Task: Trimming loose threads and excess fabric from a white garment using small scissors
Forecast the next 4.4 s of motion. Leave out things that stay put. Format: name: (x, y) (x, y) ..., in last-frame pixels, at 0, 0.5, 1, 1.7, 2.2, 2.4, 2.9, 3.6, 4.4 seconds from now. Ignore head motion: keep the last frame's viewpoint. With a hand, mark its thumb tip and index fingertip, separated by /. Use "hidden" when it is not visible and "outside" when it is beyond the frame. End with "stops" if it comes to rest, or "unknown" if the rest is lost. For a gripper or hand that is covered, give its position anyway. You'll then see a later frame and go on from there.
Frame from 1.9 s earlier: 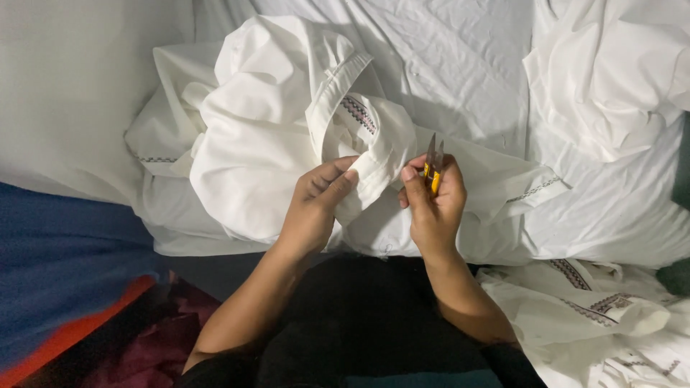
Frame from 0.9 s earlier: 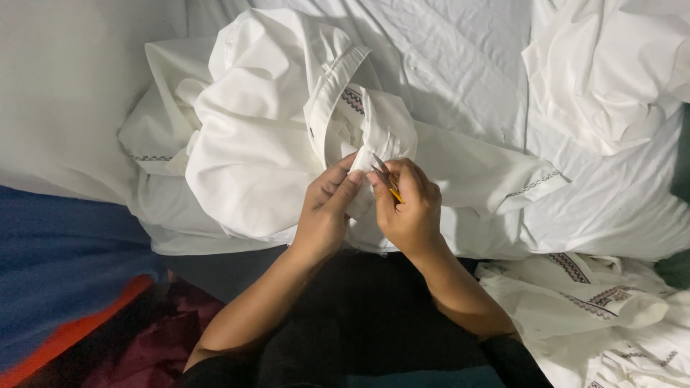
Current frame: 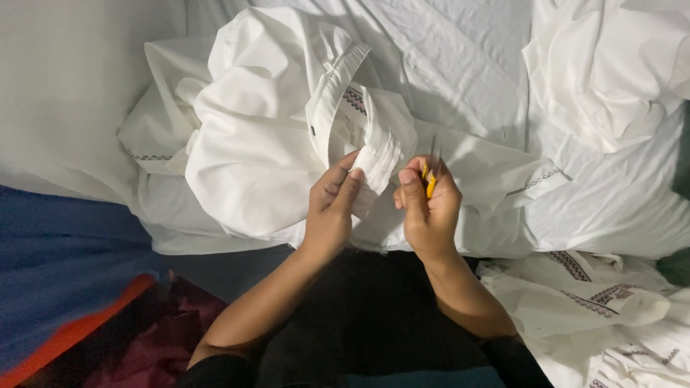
yellow-handled thread snips: (430, 175) (397, 188) (400, 190) (401, 188) (413, 183) (423, 195) (432, 187) (424, 186) (416, 189)
left hand: (351, 169)/(361, 150) (355, 164)/(363, 143) (359, 165)/(368, 144) (358, 173)/(366, 152) (357, 167)/(366, 144) (361, 174)/(368, 153) stops
right hand: (407, 168)/(403, 176) (386, 198)/(400, 180) (393, 195)/(402, 185) (394, 193)/(404, 184) (403, 190)/(416, 179) (391, 183)/(406, 174) (414, 167)/(415, 171) (406, 170)/(410, 167) (394, 173)/(404, 170)

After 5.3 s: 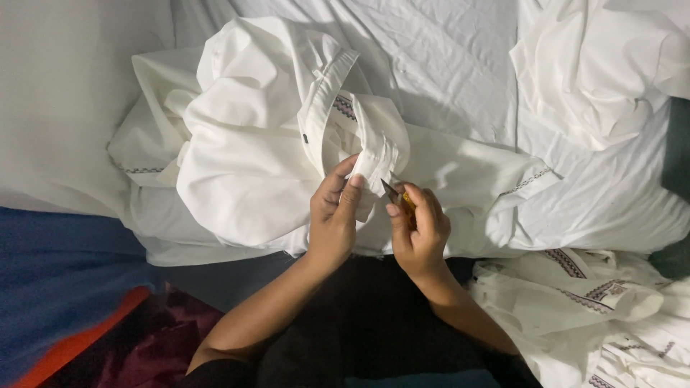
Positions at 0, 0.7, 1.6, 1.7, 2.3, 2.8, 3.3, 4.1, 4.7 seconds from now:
yellow-handled thread snips: (399, 197) (393, 188) (422, 174) (423, 177) (406, 185) (418, 187) (387, 191) stops
left hand: (352, 180)/(359, 160) (354, 182)/(361, 162) (361, 183)/(359, 164) (361, 184)/(359, 166) (363, 186)/(361, 168) (365, 186)/(364, 166) (377, 192)/(373, 162) stops
right hand: (395, 204)/(405, 185) (387, 198)/(396, 179) (395, 172)/(398, 167) (395, 173)/(399, 166) (397, 167)/(399, 168) (403, 181)/(411, 167) (386, 201)/(395, 180) stops

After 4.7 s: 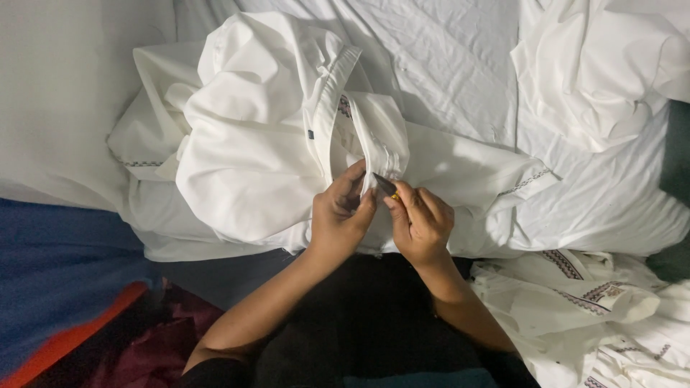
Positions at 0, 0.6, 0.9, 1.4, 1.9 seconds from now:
yellow-handled thread snips: (389, 190) (417, 188) (423, 183) (449, 162) (452, 161)
left hand: (374, 193)/(368, 159) (381, 205)/(396, 175) (382, 164)/(379, 130) (351, 140)/(345, 172) (360, 236)/(354, 240)
right hand: (389, 197)/(394, 182) (399, 188)/(406, 182) (413, 195)/(413, 188) (430, 180)/(430, 176) (436, 178)/(436, 172)

